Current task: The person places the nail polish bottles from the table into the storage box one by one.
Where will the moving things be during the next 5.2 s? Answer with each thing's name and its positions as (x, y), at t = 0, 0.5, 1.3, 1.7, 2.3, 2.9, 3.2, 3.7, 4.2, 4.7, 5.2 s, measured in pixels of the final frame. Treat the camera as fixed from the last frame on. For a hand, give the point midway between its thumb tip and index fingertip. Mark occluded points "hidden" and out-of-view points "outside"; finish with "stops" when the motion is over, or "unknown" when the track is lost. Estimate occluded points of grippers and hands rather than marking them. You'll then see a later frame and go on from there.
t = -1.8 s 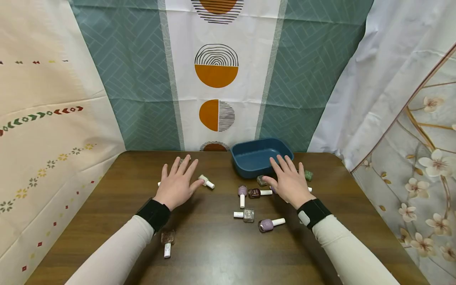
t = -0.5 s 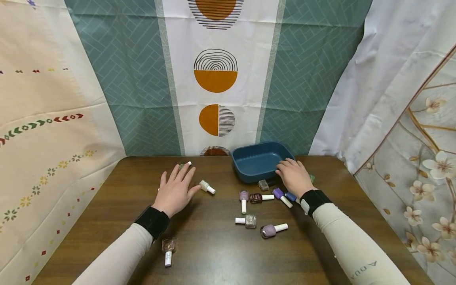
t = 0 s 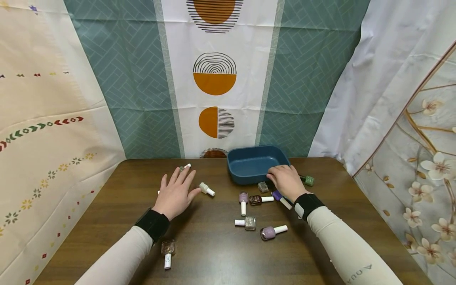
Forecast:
blue plastic storage box: (259, 164) (249, 166) (239, 167) (235, 167) stops
left hand: (195, 181) (195, 181) (203, 182) (209, 181) (210, 181) (209, 182) (209, 182) (202, 179) (177, 185) (163, 189) (158, 193)
right hand: (266, 176) (256, 177) (242, 178) (239, 179) (246, 179) stops

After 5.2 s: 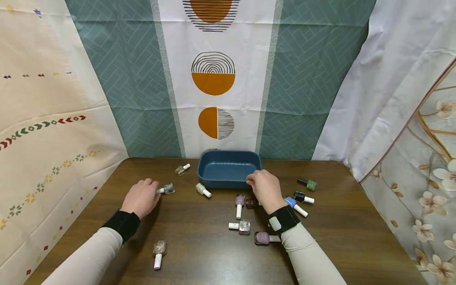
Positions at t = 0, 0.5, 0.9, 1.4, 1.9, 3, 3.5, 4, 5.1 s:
clear greenish glitter nail polish bottle with white cap: (166, 189) (167, 189) (167, 189) (169, 187) (176, 181) (204, 169) (207, 170) (207, 173) (206, 175)
left hand: (155, 192) (156, 195) (157, 196) (159, 193) (165, 187) (192, 174) (197, 173) stops

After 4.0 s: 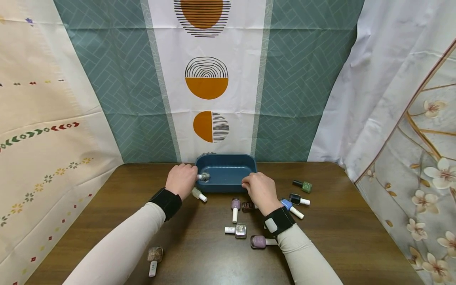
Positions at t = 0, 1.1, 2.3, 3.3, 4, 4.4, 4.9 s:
left hand: (192, 177) (195, 177) (189, 171) (170, 173) (167, 173) (169, 174) (170, 176)

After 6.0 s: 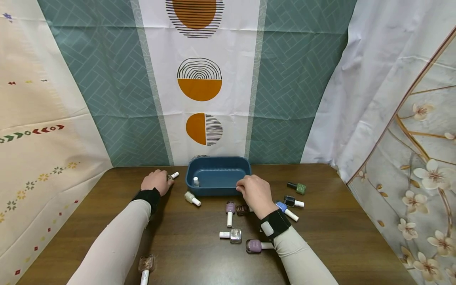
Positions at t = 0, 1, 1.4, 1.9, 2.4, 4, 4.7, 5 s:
clear gold glitter nail polish bottle with white cap: (172, 177) (172, 172) (177, 168) (191, 166) (205, 170) (208, 181) stops
left hand: (166, 182) (167, 178) (172, 174) (186, 172) (200, 176) (201, 185) (204, 181) (203, 172)

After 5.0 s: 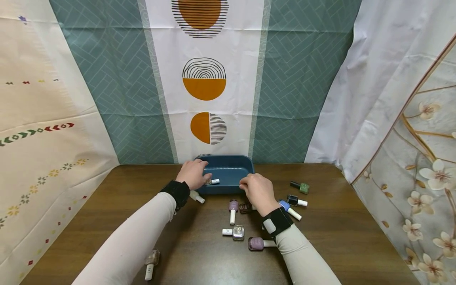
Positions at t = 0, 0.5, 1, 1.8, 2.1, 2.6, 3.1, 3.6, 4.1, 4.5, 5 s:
pale green nail polish bottle with white cap: (197, 196) (197, 196) (197, 196) (197, 196) (197, 196) (197, 196) (197, 196) (196, 198) (197, 200) (201, 199) (207, 196)
left hand: (207, 170) (203, 169) (195, 179) (190, 194) (190, 196) (190, 197) (189, 197) (189, 199) (190, 200) (194, 200) (201, 198)

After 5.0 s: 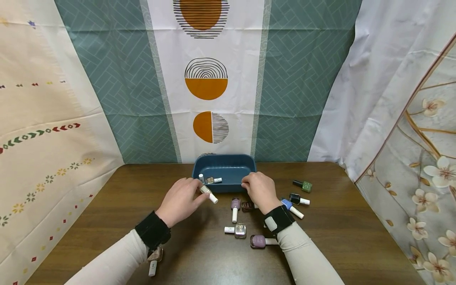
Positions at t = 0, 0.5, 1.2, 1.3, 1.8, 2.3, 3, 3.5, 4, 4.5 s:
pale green nail polish bottle with white cap: (209, 194) (213, 186) (213, 175) (213, 175) (211, 176) (210, 178) (211, 178) (214, 180) (218, 181) (218, 181)
left hand: (203, 196) (207, 187) (208, 177) (207, 177) (204, 177) (205, 178) (205, 180) (206, 176) (205, 169) (204, 174)

